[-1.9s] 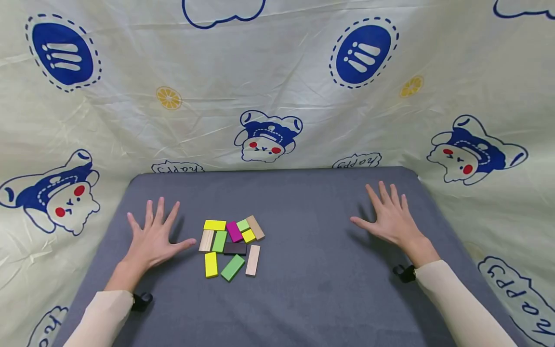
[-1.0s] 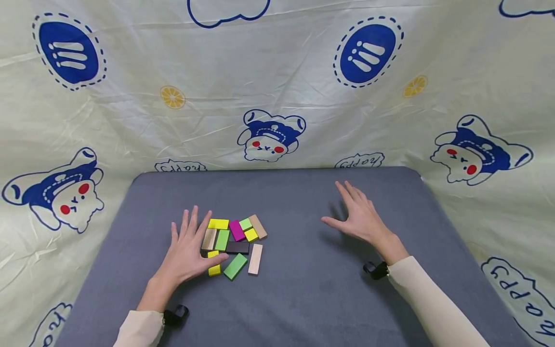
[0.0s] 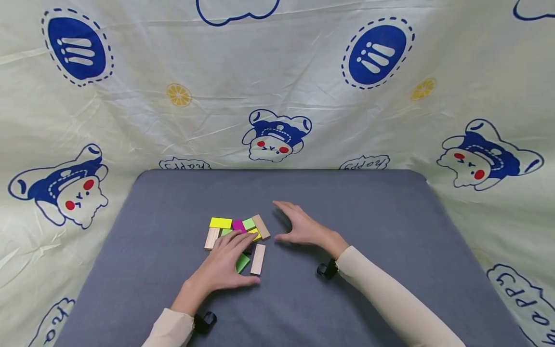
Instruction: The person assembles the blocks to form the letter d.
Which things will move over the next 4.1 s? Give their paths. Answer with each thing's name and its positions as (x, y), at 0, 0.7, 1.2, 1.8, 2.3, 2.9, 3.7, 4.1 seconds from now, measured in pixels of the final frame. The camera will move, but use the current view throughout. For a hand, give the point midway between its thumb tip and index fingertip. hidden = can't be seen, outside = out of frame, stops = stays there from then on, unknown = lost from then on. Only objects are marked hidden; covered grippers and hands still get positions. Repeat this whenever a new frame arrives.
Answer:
pale wooden block: (258, 259) (258, 259) (258, 261) (260, 259) (265, 245) (287, 239) (306, 252) (312, 255)
tan wooden block: (261, 227) (261, 227) (261, 227) (271, 217) (289, 203) (310, 198) (320, 204) (319, 209)
left hand: (269, 255) (271, 259) (272, 260) (273, 258) (279, 243) (299, 238) (317, 251) (323, 253)
right hand: (284, 218) (271, 222) (270, 224) (278, 216) (296, 202) (318, 196) (328, 203) (327, 207)

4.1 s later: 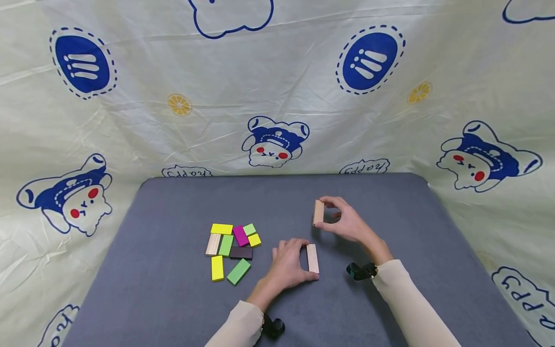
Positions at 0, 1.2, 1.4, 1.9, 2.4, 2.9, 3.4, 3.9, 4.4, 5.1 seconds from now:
tan wooden block: (318, 213) (311, 221) (310, 225) (309, 232) stops
right hand: (326, 211) (318, 218) (318, 222) (316, 228) (316, 231) (317, 230) (322, 230) (322, 242) stops

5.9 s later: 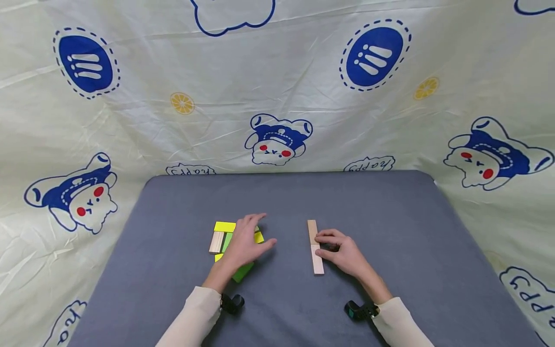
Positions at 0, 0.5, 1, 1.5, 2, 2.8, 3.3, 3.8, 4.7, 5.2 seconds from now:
magenta block: (243, 233) (243, 233) (243, 233) (242, 230) (246, 226) (279, 207) (300, 201) (308, 204) (310, 210) (310, 211)
left hand: (280, 227) (263, 226) (258, 230) (256, 229) (258, 225) (289, 207) (310, 201) (316, 203) (319, 208) (318, 209)

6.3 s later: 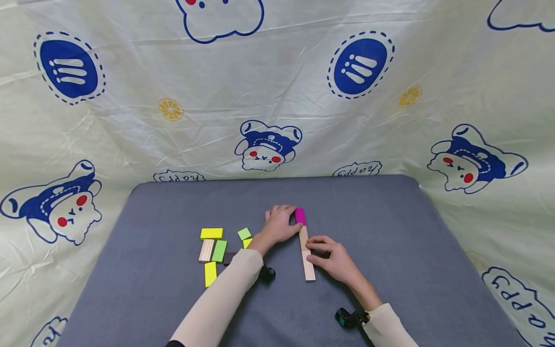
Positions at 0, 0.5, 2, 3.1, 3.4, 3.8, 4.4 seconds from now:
yellow rectangular block: (212, 233) (212, 233) (212, 233) (227, 231) (224, 225) (227, 213) (247, 206)
left hand: (309, 214) (308, 217) (223, 228) (237, 230) (233, 223) (236, 214) (256, 207)

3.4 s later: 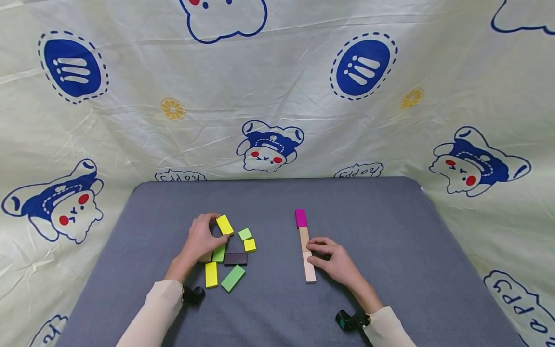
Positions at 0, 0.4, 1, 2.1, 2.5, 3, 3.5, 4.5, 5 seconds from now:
yellow rectangular block: (225, 226) (228, 214) (248, 206) (293, 198) (299, 196) (299, 201) stops
left hand: (234, 224) (237, 215) (257, 207) (300, 197) (306, 196) stops

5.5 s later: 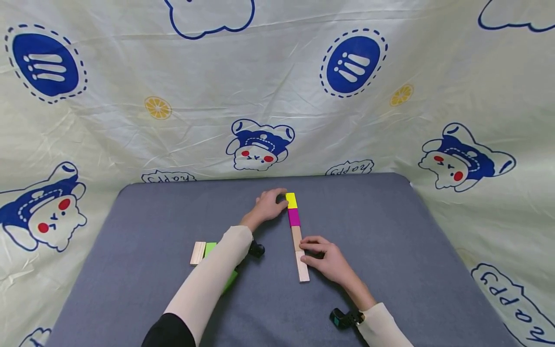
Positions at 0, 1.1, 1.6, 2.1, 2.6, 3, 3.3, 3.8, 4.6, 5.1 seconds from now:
dark purple block: hidden (228, 260) (228, 260) (228, 260) (228, 260) (227, 257) (228, 251) (241, 240) (259, 224) (268, 224)
left hand: (297, 196) (256, 230) (238, 250) (239, 254) (240, 258) (240, 256) (242, 251) (254, 240) (270, 223) (280, 224)

